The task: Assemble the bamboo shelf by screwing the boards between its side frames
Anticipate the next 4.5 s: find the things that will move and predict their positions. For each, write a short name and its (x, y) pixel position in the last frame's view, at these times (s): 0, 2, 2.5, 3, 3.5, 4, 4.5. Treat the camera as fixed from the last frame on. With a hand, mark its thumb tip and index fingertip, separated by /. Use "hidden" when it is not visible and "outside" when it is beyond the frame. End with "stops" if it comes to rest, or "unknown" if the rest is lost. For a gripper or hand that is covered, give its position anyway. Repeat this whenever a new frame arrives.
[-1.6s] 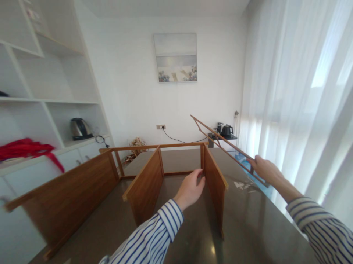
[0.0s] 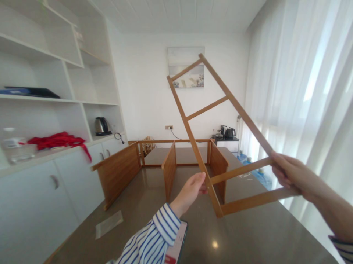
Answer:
ladder-like bamboo side frame: (221, 136) (199, 183) (191, 189) (181, 188) (182, 187) (184, 183) (185, 181)
right hand: (271, 154)/(280, 173) (230, 204)/(228, 202) (245, 205)/(247, 205) (238, 204)/(240, 204) (237, 205)/(241, 208) (222, 178)/(229, 174) (222, 171)/(224, 173)

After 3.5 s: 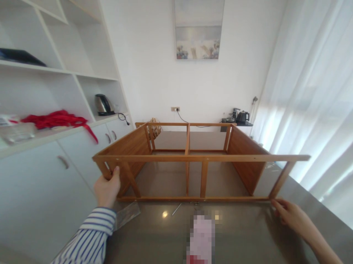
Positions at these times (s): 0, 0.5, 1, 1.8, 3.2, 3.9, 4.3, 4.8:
bamboo shelf assembly with three boards: (188, 147) (191, 145) (192, 144) (205, 147) (223, 153) stops
ladder-like bamboo side frame: (204, 178) (207, 174) (207, 171) (224, 176) (248, 181) (239, 183) (234, 183) (230, 181)
left hand: (118, 169)/(117, 174) (124, 167)/(122, 172) (128, 159)/(127, 164) (144, 167)/(143, 170) (162, 175)/(160, 177) (152, 176)/(152, 175) (144, 173)/(145, 173) (140, 176)/(128, 172)
right hand: (270, 201)/(272, 203) (253, 170)/(259, 166) (250, 162)/(250, 163) (266, 175)/(269, 174) (279, 187)/(289, 177) (238, 191)/(242, 181) (232, 188)/(235, 182) (227, 188)/(230, 181)

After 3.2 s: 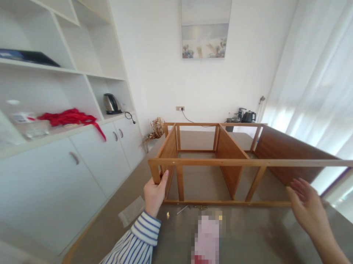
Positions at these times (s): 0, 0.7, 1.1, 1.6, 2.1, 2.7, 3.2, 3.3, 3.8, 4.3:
bamboo shelf assembly with three boards: (229, 153) (229, 153) (229, 153) (229, 153) (229, 153) (232, 153) (236, 150) (235, 150) (233, 149) (232, 149)
ladder-like bamboo side frame: (255, 183) (247, 184) (241, 184) (236, 182) (236, 182) (243, 181) (252, 175) (254, 174) (250, 172) (250, 173)
left hand: (167, 174)/(165, 176) (157, 174)/(158, 173) (150, 171)/(150, 171) (146, 173)/(135, 169) (171, 183)/(163, 174) (175, 182)/(174, 191) (187, 184)/(185, 193) (188, 185)/(187, 194) (188, 185)/(185, 187) (187, 184)/(182, 175)
right hand: (289, 191)/(299, 180) (244, 192)/(249, 183) (239, 189)/(242, 183) (233, 189)/(236, 182) (231, 182)/(244, 170) (237, 178)/(247, 169) (245, 173)/(253, 164) (246, 172)/(253, 163) (242, 170)/(254, 159) (242, 171)/(257, 161)

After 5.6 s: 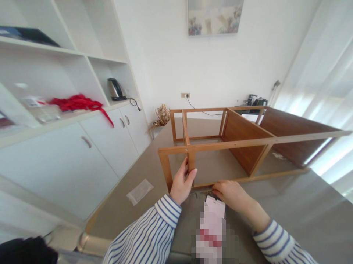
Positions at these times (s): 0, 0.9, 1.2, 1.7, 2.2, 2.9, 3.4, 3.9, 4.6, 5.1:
small metal screw: hidden (217, 163) hidden hidden hidden hidden hidden hidden hidden (190, 151)
left hand: (194, 171)/(188, 158) (194, 171)/(188, 158) (194, 172)/(189, 158) (175, 163)/(169, 149) (187, 157)/(192, 140) (188, 153)/(192, 140) stops
right hand: (215, 189)/(216, 194) (223, 171)/(217, 165) (208, 148)/(205, 143) (207, 149)/(204, 145) (209, 148)/(205, 144) (209, 146)/(206, 141) (212, 148)/(208, 141) (213, 149)/(209, 142) (208, 157)/(205, 147) (196, 160)/(190, 155)

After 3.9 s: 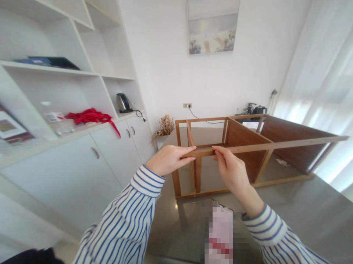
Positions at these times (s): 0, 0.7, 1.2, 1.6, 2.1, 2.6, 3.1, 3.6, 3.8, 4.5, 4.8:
right hand: (219, 155)/(214, 149) (215, 162)/(211, 154) (204, 166)/(198, 161) (203, 164)/(197, 159) (201, 161)/(195, 158) (199, 160)/(196, 159) (199, 160)/(195, 159) (198, 160)/(196, 158) (198, 159)/(196, 158) (198, 160)/(195, 160) (199, 159)/(196, 161)

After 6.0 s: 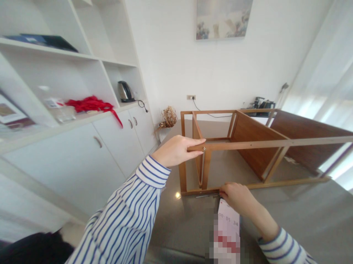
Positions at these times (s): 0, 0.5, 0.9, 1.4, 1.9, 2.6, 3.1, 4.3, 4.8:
silver hex key: (203, 196) (203, 196) (203, 196) hidden hidden (214, 162) (209, 156) (206, 153) (204, 152)
right hand: (224, 191)/(224, 197) (223, 191)/(222, 197) (218, 190)/(219, 195) (209, 196)/(206, 198) (208, 201)/(206, 199) (222, 169)/(218, 168) (215, 164)/(212, 166) (210, 163)/(208, 170) (206, 160)/(201, 159)

